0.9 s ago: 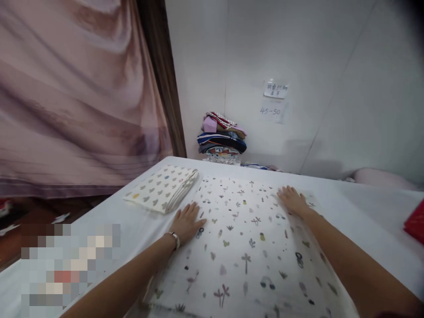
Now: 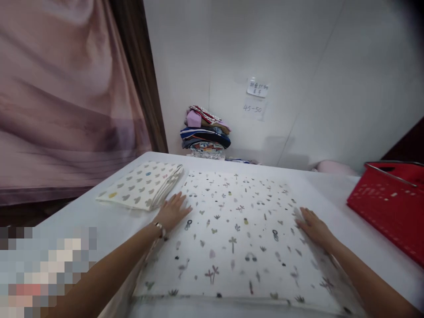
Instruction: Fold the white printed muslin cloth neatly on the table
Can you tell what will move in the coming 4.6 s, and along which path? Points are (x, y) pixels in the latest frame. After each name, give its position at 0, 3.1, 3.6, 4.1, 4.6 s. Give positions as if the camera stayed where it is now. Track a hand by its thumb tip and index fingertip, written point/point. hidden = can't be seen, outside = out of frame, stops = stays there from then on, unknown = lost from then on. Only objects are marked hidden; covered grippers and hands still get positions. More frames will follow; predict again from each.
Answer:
white printed muslin cloth: (237, 224) (242, 227) stops
left hand: (190, 208)/(186, 196) (126, 301)/(153, 273) (134, 294)/(153, 271) (141, 292)/(156, 280) (136, 293)/(154, 283)
right hand: (298, 219)/(300, 209) (370, 316)/(353, 288) (368, 313)/(352, 283) (361, 314)/(347, 295) (354, 309)/(333, 291)

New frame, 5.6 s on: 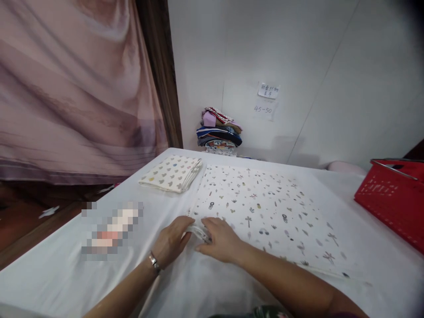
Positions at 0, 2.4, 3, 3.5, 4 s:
white printed muslin cloth: (257, 208) (261, 200) (291, 218) (300, 222) (298, 220)
right hand: (196, 252)/(199, 228) (237, 225)/(237, 220) (332, 257)/(321, 245) (354, 253)/(349, 256) (355, 256)/(356, 267)

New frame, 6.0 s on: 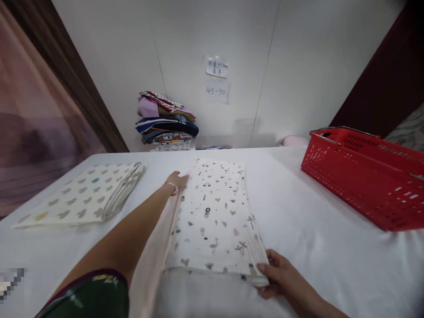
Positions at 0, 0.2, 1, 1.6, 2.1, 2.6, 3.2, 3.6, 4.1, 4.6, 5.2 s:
white printed muslin cloth: (215, 212) (215, 211) (218, 214) (218, 217) (216, 213) (215, 215) (217, 217) (217, 222) stops
left hand: (186, 178)/(179, 174) (184, 187)/(178, 182) (250, 283)/(253, 263) (254, 273)/(257, 262) (261, 273)/(258, 261) (255, 275)/(253, 274) (248, 292)/(248, 278) (177, 277)/(178, 248) (173, 263)/(173, 238) (177, 250)/(178, 236) (174, 259)/(169, 235)
right hand: (258, 264)/(254, 262) (263, 257)/(257, 262) (270, 283)/(261, 265) (267, 288)/(260, 263) (265, 283)/(270, 241) (270, 288)/(270, 246) (264, 277)/(266, 246) (264, 276)/(266, 246) (262, 279)/(264, 246) (262, 259)/(259, 233) (263, 265)/(260, 235)

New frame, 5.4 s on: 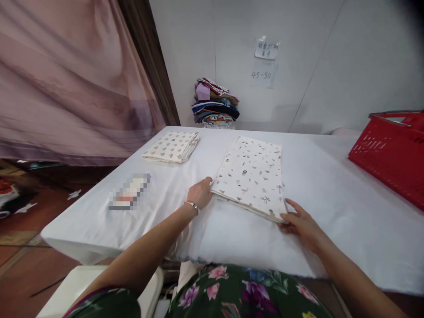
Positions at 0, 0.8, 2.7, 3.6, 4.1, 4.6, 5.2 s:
white printed muslin cloth: (253, 174) (248, 174) (240, 177) (238, 174) (238, 171) (243, 167) (243, 168)
left hand: (210, 190)/(212, 181) (202, 189)/(205, 181) (199, 153)/(201, 154) (200, 148)/(203, 149) (226, 157)/(223, 150) (220, 166)/(218, 161) (230, 186)/(233, 183)
right hand: (283, 212)/(288, 198) (271, 218)/(277, 201) (291, 170)/(293, 172) (274, 148)/(277, 145) (245, 153)/(243, 148) (284, 163)/(284, 160) (279, 183)/(272, 180)

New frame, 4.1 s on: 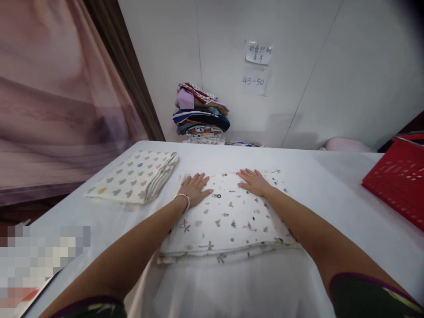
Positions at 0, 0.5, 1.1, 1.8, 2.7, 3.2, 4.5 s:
white printed muslin cloth: (229, 209) (236, 208) (234, 218) stops
left hand: (212, 190)/(209, 177) (201, 214)/(200, 200) (215, 252)/(219, 243) (211, 257)/(219, 248) (221, 247)/(229, 242) (219, 255)/(226, 251) (237, 257)/(239, 259)
right hand: (238, 184)/(236, 173) (291, 200)/(288, 192) (289, 244)/(278, 235) (303, 240)/(286, 231) (313, 235)/(301, 227) (311, 238)/(299, 233) (302, 241)/(289, 233)

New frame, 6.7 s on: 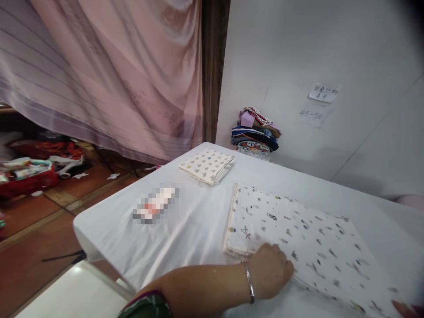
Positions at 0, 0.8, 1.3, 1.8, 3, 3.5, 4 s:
white printed muslin cloth: (295, 243) (290, 235) (289, 234) (285, 237) stops
left hand: (282, 280)/(284, 272) (232, 186)/(234, 181) (241, 182)/(238, 179) stops

